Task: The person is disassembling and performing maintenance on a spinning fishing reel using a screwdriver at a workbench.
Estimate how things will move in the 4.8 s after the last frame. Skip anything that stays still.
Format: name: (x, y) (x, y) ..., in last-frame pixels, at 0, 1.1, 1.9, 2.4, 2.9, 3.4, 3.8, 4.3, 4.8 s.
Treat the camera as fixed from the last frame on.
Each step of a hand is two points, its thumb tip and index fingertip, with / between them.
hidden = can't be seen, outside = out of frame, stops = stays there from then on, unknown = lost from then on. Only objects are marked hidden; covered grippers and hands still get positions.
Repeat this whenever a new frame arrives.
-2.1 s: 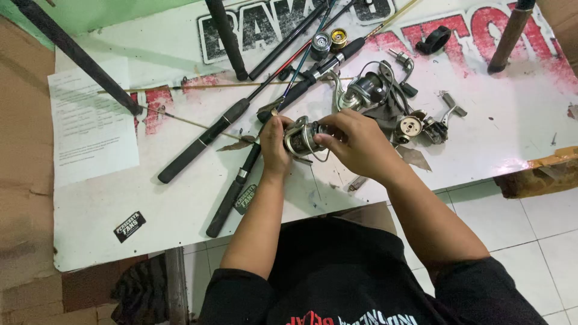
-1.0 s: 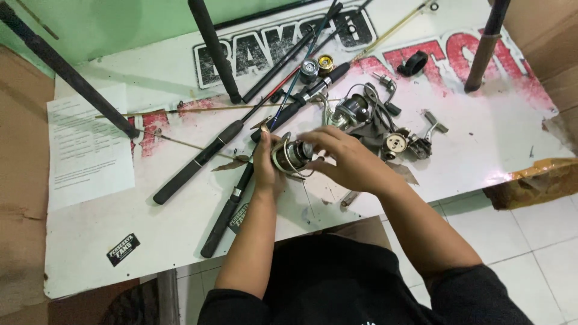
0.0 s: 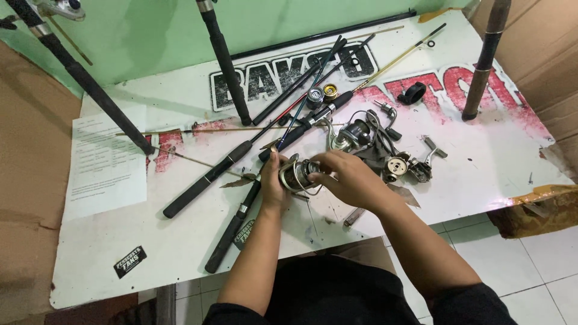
silver reel rotor with bail wire: (291, 176) (288, 176) (286, 175) (278, 170) (293, 164) (299, 167) (291, 156) (298, 159) (300, 158)
gold reel body with shaft: (275, 161) (274, 162) (269, 155) (259, 151) (275, 160) (280, 163) (270, 162) (277, 161) (280, 158)
black and silver reel spool: (305, 173) (304, 174) (299, 173) (279, 157) (303, 156) (313, 160) (335, 159) (324, 172) hidden
small silver drag knob: (314, 170) (309, 169) (338, 145) hidden hidden hidden (315, 158) stops
left hand: (272, 151)/(286, 165) (271, 150)/(285, 165) (264, 154)/(282, 163) (256, 161)/(269, 151) (287, 167)/(282, 150) (295, 179)/(291, 156) (291, 162)/(280, 150) (293, 163)/(282, 147) (281, 161)/(288, 153)
right hand: (314, 177)/(313, 162) (314, 175)/(304, 166) (331, 150)/(326, 134) (318, 167)/(313, 150) (314, 159)/(315, 136) (316, 165)/(320, 142) (334, 165)/(342, 137) (319, 182)/(331, 153) (315, 168)/(319, 147)

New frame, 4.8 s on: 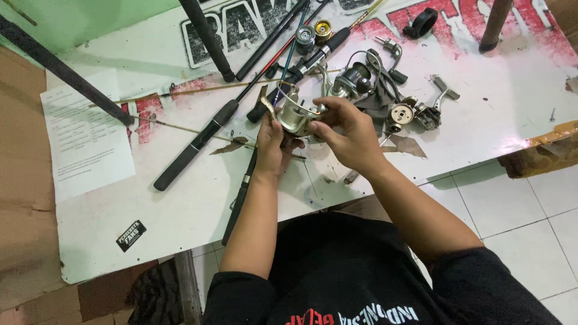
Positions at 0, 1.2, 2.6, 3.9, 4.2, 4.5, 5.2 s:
silver reel rotor with bail wire: (294, 115) (344, 90) (352, 116) (350, 124) stops
gold reel body with shaft: (273, 116) (283, 119) (302, 123) stops
left hand: (273, 120)/(281, 109) (295, 120)/(283, 105) (313, 121)/(294, 102) (308, 132)/(309, 120) (308, 132)/(308, 121) (309, 131)/(309, 121) (312, 129)/(312, 118)
right hand: (311, 127)/(314, 101) (357, 106)/(369, 96) (359, 130)/(362, 123) (357, 139)/(358, 132) stops

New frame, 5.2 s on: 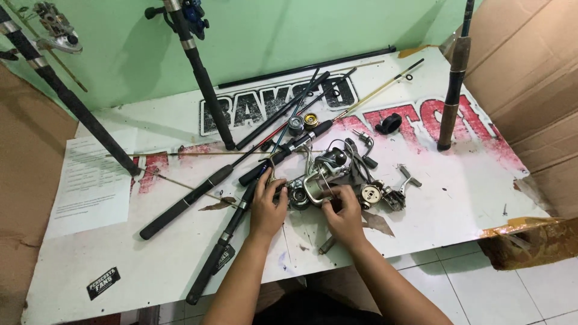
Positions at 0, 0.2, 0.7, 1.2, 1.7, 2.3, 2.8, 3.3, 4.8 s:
silver reel rotor with bail wire: (317, 188) (317, 186) (317, 185) (315, 184) (315, 182) (297, 171) (274, 177) (241, 171) (252, 165)
blue fishing rod with black grip: (247, 197) (247, 197) (247, 197) (247, 197) (247, 197) (247, 197) (247, 197) (272, 150) (230, 184)
left hand: (285, 190)/(286, 181) (286, 189)/(287, 180) (286, 191)/(288, 181) (284, 187)/(286, 179) (284, 184)/(290, 178) (288, 176)/(289, 155) (266, 178)/(265, 160) (224, 177)/(227, 153) (244, 167)/(242, 153)
right hand: (325, 201)/(324, 196) (324, 200)/(324, 194) (324, 200)/(323, 195) (323, 197)/(327, 191) (322, 191)/(326, 187) (310, 176)/(310, 169) (301, 202)/(299, 191) (260, 194)/(260, 195) (322, 225)/(321, 220)

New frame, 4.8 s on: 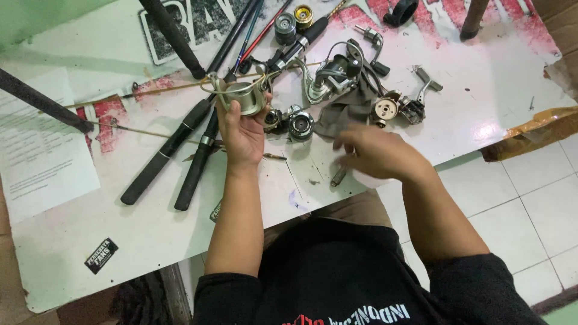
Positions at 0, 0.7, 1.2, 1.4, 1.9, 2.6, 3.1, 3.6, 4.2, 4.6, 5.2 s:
silver reel rotor with bail wire: (242, 97) (253, 104) (253, 106) (254, 107) (249, 104) (251, 110) (250, 111) (242, 113) (242, 114) (241, 116) (238, 111)
clear-handled screwdriver: (341, 173) (315, 148) (313, 101) (310, 97) (291, 98) (301, 126) (302, 128) (300, 133) (297, 134) (294, 135) (289, 128)
left hand: (232, 102)/(224, 82) (247, 108)/(240, 88) (245, 112)/(238, 93) (244, 110)/(238, 91) (235, 109)/(236, 92) (239, 104)/(244, 93) (240, 106)/(242, 95) (258, 110)/(239, 100) (258, 109)/(239, 101) (253, 108)/(237, 101) (249, 104)/(236, 97)
right hand: (341, 159)/(337, 152) (326, 147)/(322, 144) (321, 133)/(314, 128) (326, 123)/(309, 105) (306, 123)/(299, 101) (311, 132)/(306, 124) (318, 134)/(310, 127) (314, 138)/(306, 135) (306, 142)/(299, 131) (301, 143)/(295, 129) (295, 137)/(295, 129)

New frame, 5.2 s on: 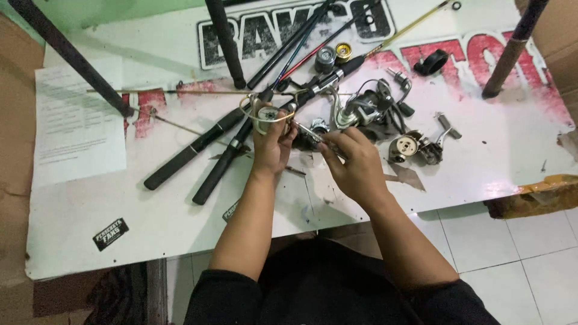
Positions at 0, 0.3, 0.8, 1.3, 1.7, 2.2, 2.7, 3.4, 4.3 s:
silver reel rotor with bail wire: (269, 117) (269, 116) (271, 118) (272, 118) (274, 120) (281, 125) (280, 122) (278, 118) (276, 118)
clear-handled screwdriver: (317, 137) (319, 137) (317, 137) (324, 142) (325, 147) (329, 154) (336, 150) (338, 139) (343, 140)
left hand: (281, 113)/(269, 105) (281, 111)/(269, 103) (286, 115)/(271, 105) (289, 117)/(272, 107) (299, 125)/(274, 108) (307, 129)/(282, 111) (306, 126)/(281, 109) (301, 121)/(278, 107) (298, 120)/(275, 107)
right hand: (320, 147)/(322, 140) (321, 144)/(324, 138) (327, 145)/(319, 139) (328, 150)/(322, 137) (331, 157)/(325, 146) (333, 167)/(331, 153) (341, 165)/(342, 146) (347, 138)/(345, 147) (357, 136)/(349, 141)

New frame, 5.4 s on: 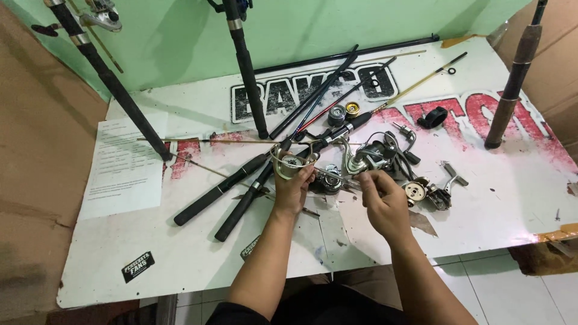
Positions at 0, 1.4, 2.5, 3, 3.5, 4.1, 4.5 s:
right hand: (363, 175)/(355, 180) (349, 185)/(350, 176) (349, 183)/(351, 175) (346, 188)/(354, 181) (349, 191)/(357, 184) (351, 190)/(355, 182) (355, 189)/(362, 181)

